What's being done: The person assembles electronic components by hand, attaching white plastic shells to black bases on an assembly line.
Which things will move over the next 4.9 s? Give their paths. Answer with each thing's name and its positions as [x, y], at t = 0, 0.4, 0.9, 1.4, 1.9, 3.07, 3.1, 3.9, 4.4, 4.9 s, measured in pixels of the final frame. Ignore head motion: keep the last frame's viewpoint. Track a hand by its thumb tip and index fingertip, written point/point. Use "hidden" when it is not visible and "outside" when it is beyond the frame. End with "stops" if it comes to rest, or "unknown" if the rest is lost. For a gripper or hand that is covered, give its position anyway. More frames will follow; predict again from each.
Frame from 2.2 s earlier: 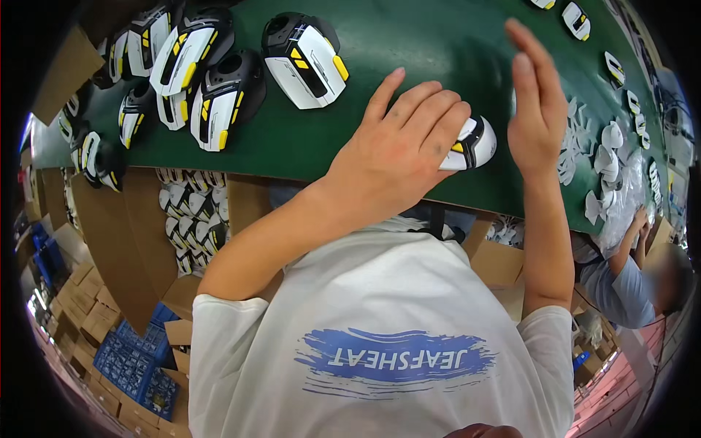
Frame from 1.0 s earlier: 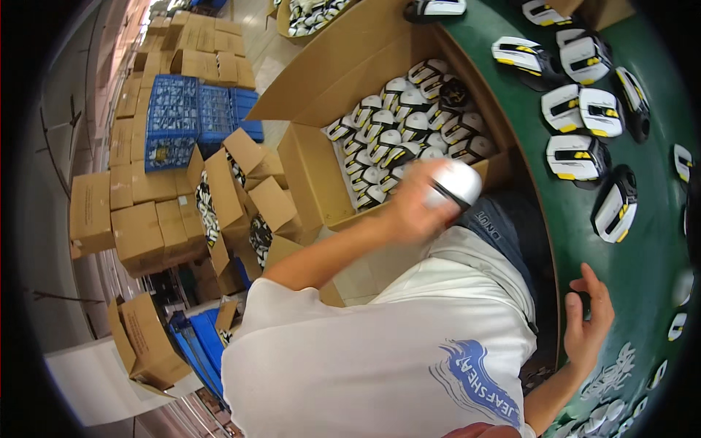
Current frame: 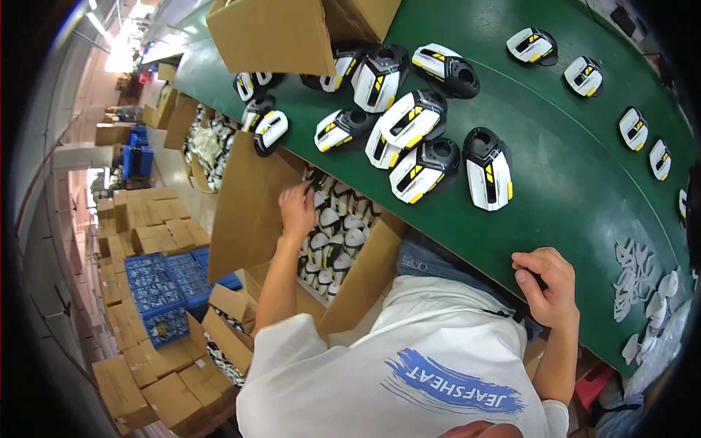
white, black and yellow shell: [271, 131] [294, 110] [315, 101] stops
white, black and yellow shell: [531, 46] [531, 46] [531, 46] [531, 46] [533, 37] [547, 257] [548, 258] [562, 257] stops
white curved plastic cap: [631, 349] [631, 349] [631, 349] [631, 349] [631, 349] [628, 349] [628, 349] [583, 315] [586, 303] [588, 304]
left hand: [309, 190]/[306, 185] [267, 120]/[272, 111] [254, 84]/[255, 84] [296, 102]/[282, 75] [538, 51]/[520, 13] [518, 268]/[559, 234] [518, 268]/[559, 235] [559, 318]/[571, 321] [554, 306]/[573, 303] [564, 299]/[582, 271]
right hand: [518, 273]/[516, 258] [515, 274]/[515, 258] [513, 271]/[512, 255] [549, 286]/[556, 273] [605, 316]/[615, 303] [622, 352]/[631, 349] [619, 353]/[629, 350] [596, 334]/[577, 282] [573, 326]/[596, 269] [565, 331]/[600, 302]

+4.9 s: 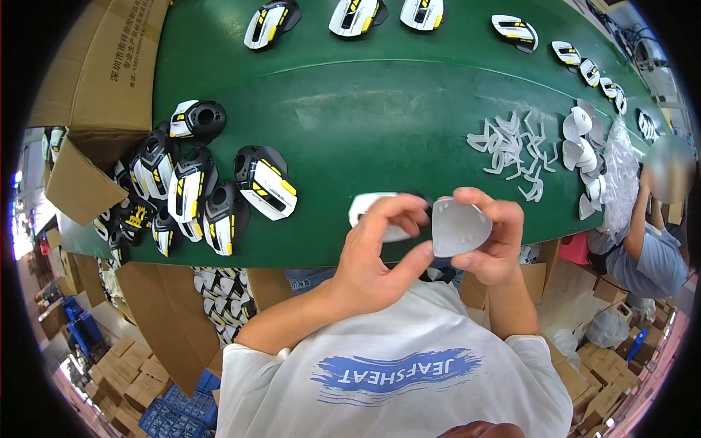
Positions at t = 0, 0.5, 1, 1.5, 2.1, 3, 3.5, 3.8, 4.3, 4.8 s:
white, black and yellow shell: [386, 212] [406, 250] [436, 255] [398, 200] [395, 196] [389, 194] stops
white curved plastic cap: [459, 228] [420, 209] [430, 173] [415, 202] [391, 246] [430, 190] [420, 185] stops
left hand: [425, 240]/[424, 202] [411, 195]/[412, 182] [409, 218]/[417, 191] [395, 234]/[409, 196] [381, 225]/[397, 223] [395, 215]/[396, 152] [396, 210]/[397, 159] [392, 209]/[391, 142] [400, 202]/[385, 145] [399, 207]/[385, 152]
right hand: [455, 267]/[475, 216] [418, 248]/[427, 185] [436, 165]/[427, 143] [444, 194]/[429, 168] [392, 269]/[376, 193] [423, 214]/[420, 179] [421, 206]/[407, 173] [422, 204]/[403, 167] [557, 105]/[561, 65] [440, 96]/[431, 51]

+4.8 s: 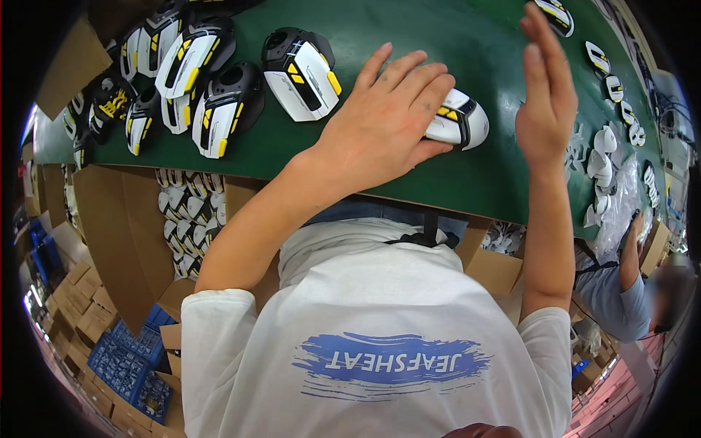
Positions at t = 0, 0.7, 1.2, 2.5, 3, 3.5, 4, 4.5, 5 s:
white, black and yellow shell: [445, 117] [439, 159] [275, 253] hidden hidden hidden hidden hidden hidden
white curved plastic cap: [476, 125] [475, 160] [305, 234] hidden hidden hidden hidden hidden hidden
white, black and yellow shell: outside outside outside outside outside [472, 154] [449, 117] stops
white curved plastic cap: hidden hidden hidden hidden hidden [608, 171] [503, 190] [508, 197] [522, 187]
left hand: [439, 145]/[449, 80] [436, 205]/[430, 118] [289, 261]/[295, 222] [128, 234]/[101, 232] outside [433, 172]/[509, 134] [485, 180]/[484, 150] [489, 176]/[498, 125] [497, 187]/[502, 133]
right hand: [529, 50]/[532, 11] [464, 188]/[462, 114] [495, 156]/[483, 144] [534, 160]/[535, 153] [572, 201]/[576, 197] [591, 171]/[596, 165] [510, 213]/[514, 202] [483, 249]/[496, 145] [502, 249]/[525, 150]

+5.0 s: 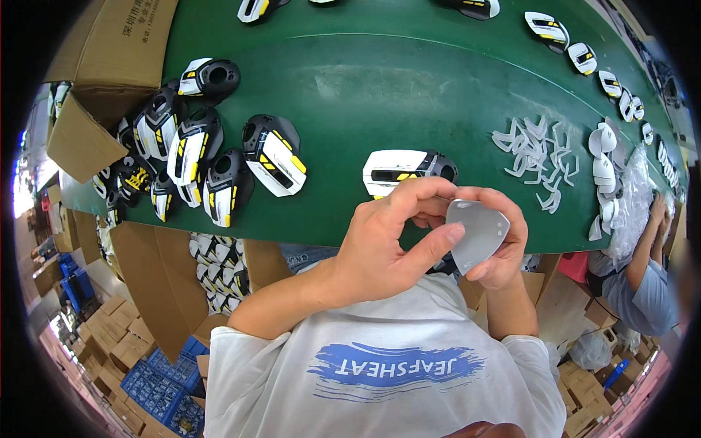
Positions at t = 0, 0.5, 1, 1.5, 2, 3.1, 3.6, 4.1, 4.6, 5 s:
white, black and yellow shell: [409, 172] [409, 172] [427, 182] [423, 186] [425, 190] [426, 187] [421, 186] [445, 212] [430, 176] [428, 172]
white curved plastic cap: [476, 233] [486, 220] [466, 174] [457, 185] [463, 181] [453, 190] [459, 181] [479, 201] [464, 173] [460, 169]
left hand: [453, 236]/[450, 184] [444, 226]/[435, 187] [412, 205]/[439, 153] [406, 203]/[441, 149] [412, 208]/[448, 138] [420, 205]/[433, 147] [430, 212]/[420, 148] [431, 224]/[461, 178] [428, 203]/[422, 136] [435, 193]/[415, 127]
right hand: [463, 292]/[478, 195] [479, 269]/[485, 176] [450, 198]/[459, 153] [448, 203]/[448, 159] [454, 201]/[451, 156] [571, 170]/[594, 107] [481, 144]/[466, 107] [489, 181]/[459, 163] [557, 74]/[561, 49] [483, 50]/[484, 3]

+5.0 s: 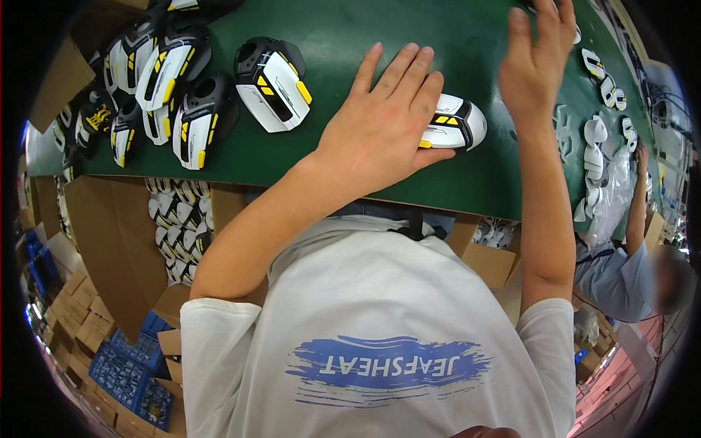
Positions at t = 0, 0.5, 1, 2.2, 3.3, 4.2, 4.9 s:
white, black and yellow shell: [440, 123] [460, 141] [374, 201] [215, 284] hidden hidden hidden
white curved plastic cap: [475, 125] [500, 140] [425, 177] [212, 275] hidden hidden hidden
white curved plastic cap: hidden hidden hidden hidden [582, 212] [497, 200] [494, 120]
left hand: [443, 146]/[433, 74] [437, 134]/[477, 121] [401, 258]/[363, 142] [223, 282]/[201, 282] unknown
right hand: [519, 17]/outside [475, 170]/[490, 106] [501, 210]/[477, 142] [529, 129]/[521, 112] [573, 219]/[582, 215] [516, 197]/[491, 189] [479, 143]/[502, 92]

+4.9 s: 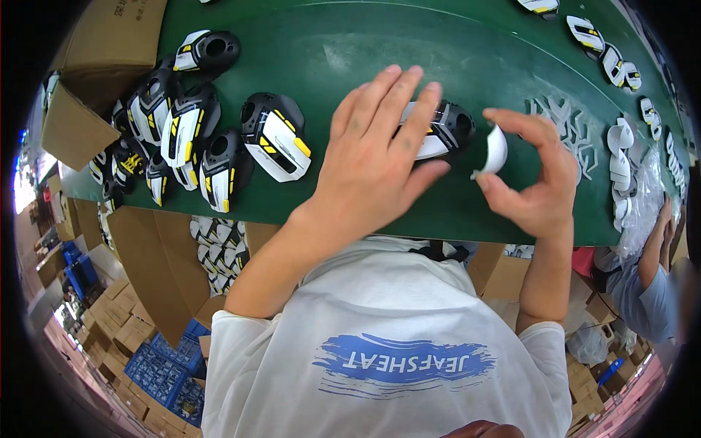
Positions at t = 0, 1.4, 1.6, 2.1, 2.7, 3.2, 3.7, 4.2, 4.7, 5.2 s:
white, black and yellow shell: [432, 129] [426, 129] [422, 123] [441, 148] [455, 159] [449, 150] [304, 267] [276, 298] hidden hidden
white curved plastic cap: [494, 150] [465, 130] [458, 141] [481, 140] [488, 143] [494, 146] [331, 248] [276, 287] hidden hidden
white, black and yellow shell: outside outside outside outside outside outside outside outside outside [173, 2]
left hand: [440, 163]/[440, 97] [423, 150]/[413, 83] [428, 147]/[421, 82] [412, 154]/[446, 124] [448, 175]/[451, 110] [449, 186]/[443, 112] [307, 285]/[289, 225] [276, 300]/[265, 295] [197, 273]/[183, 271] [179, 1]/outside
right hand: [482, 174]/[499, 120] [575, 66]/[563, 15] [427, 29]/outside [480, 145]/[469, 104] [457, 45]/outside [485, 168]/[473, 111] [514, 149]/[494, 129] [518, 111]/[500, 98] [562, 150]/[558, 130] [581, 211]/[591, 199]

